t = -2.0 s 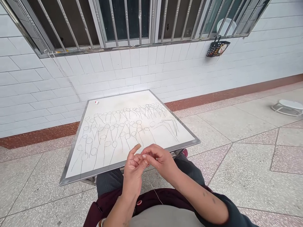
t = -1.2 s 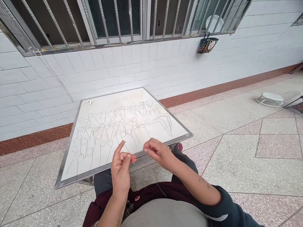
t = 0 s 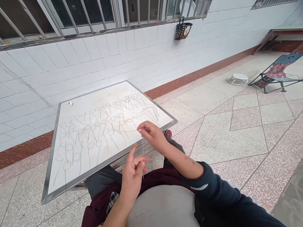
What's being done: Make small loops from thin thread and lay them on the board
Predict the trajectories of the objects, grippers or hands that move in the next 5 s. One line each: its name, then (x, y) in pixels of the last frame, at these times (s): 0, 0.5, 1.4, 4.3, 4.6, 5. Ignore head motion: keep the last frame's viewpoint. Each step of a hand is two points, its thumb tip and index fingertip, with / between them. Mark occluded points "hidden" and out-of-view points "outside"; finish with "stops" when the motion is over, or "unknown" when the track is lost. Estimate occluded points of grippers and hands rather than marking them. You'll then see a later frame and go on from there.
thin dark thread: (143, 149) (143, 147) (150, 149) (136, 127) hidden hidden
left hand: (143, 159)/(135, 145) (145, 161)/(139, 146) (149, 168)/(146, 151) (130, 165)/(130, 160) unknown
right hand: (140, 130)/(139, 131) (142, 130)/(141, 131) (147, 126)/(146, 127) (138, 129)/(138, 130) (138, 129)/(138, 130) (133, 136)/(136, 138)

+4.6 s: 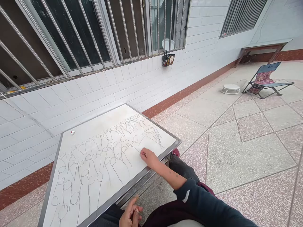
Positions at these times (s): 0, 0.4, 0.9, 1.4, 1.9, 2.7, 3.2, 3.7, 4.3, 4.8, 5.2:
thin dark thread: hidden (134, 168) (131, 190) (133, 202) (144, 212) (132, 193) (130, 185) (134, 191) (134, 211) (130, 204) (133, 194)
right hand: (142, 156)/(141, 156) (137, 166)/(140, 168) (135, 193)/(138, 193) (136, 189)/(134, 189) (137, 188)/(136, 193) (133, 187)/(133, 188) (134, 178)/(133, 179) (143, 183)/(135, 186) (145, 197)/(139, 205) (145, 184)/(139, 188) (144, 186)/(136, 186)

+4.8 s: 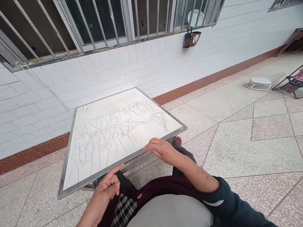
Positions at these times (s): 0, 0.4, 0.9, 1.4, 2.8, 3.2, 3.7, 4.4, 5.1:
thin dark thread: (134, 163) (138, 155) (141, 157) (137, 157) (142, 153) (141, 151) (140, 152) (137, 154) (134, 157)
left hand: (121, 179)/(122, 164) (130, 159)/(129, 147) (141, 161)/(140, 149) (136, 161)/(135, 148) (138, 150)/(142, 138) (138, 148)/(142, 137) (138, 150)/(144, 139) (133, 150)/(140, 140) (130, 148)/(135, 140)
right hand: (148, 151)/(142, 154) (147, 151)/(140, 151) (151, 153)/(144, 155) (146, 155)/(140, 153) (144, 155)/(143, 152) (145, 154)/(140, 154) (144, 154)/(139, 156) (143, 157)/(137, 158) (143, 162)/(139, 164)

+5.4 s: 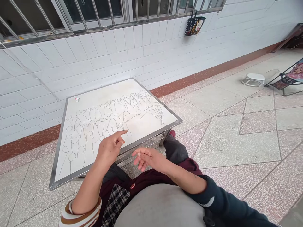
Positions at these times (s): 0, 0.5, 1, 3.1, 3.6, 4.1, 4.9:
thin dark thread: (128, 149) (131, 150) (135, 145) (152, 116) (137, 113) (135, 118) (135, 119)
left hand: (122, 141)/(127, 132) (116, 138)/(120, 131) (119, 135)/(120, 127) unknown
right hand: (137, 153)/(134, 157) (144, 156)/(138, 158) (144, 151)/(140, 151) (152, 120)/(153, 119) (140, 116)/(138, 115) (140, 121)/(137, 121) (137, 130)/(136, 130)

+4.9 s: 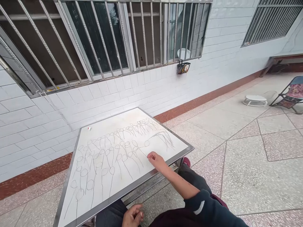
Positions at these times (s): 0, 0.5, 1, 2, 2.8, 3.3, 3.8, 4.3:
thin dark thread: (147, 158) (141, 187) (143, 181) (152, 191) (152, 189) (153, 187) (157, 187) (153, 181)
left hand: (143, 210)/(144, 207) (125, 174)/(122, 166) (139, 177)/(133, 169) (148, 188)/(146, 180) (153, 193)/(145, 178) (150, 186)/(143, 175) (153, 190)/(147, 176) (148, 185)/(146, 173)
right hand: (149, 160)/(148, 159) (148, 192)/(147, 191) (144, 186)/(141, 180) (154, 183)/(152, 185) (156, 187)/(146, 182) (156, 180)/(148, 182) (156, 178)/(149, 178) (158, 174)/(153, 175)

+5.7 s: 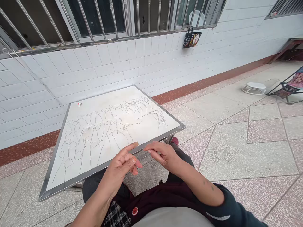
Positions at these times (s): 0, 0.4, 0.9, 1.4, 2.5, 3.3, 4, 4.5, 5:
thin dark thread: (140, 154) (139, 162) (130, 155) (143, 152) (141, 153) (139, 152) (138, 152) stops
left hand: (136, 156)/(138, 143) (134, 167)/(136, 152) (111, 160)/(111, 147) (138, 152)/(137, 137) (137, 150)/(137, 135) (136, 149)/(134, 136) (132, 149)/(134, 138) stops
right hand: (150, 151)/(143, 151) (151, 156)/(144, 157) (154, 147)/(149, 147) (149, 156)/(146, 151) (144, 156)/(143, 152) (144, 157)/(140, 156) (143, 158)/(141, 161) (144, 159)/(137, 156) (143, 158)/(137, 155)

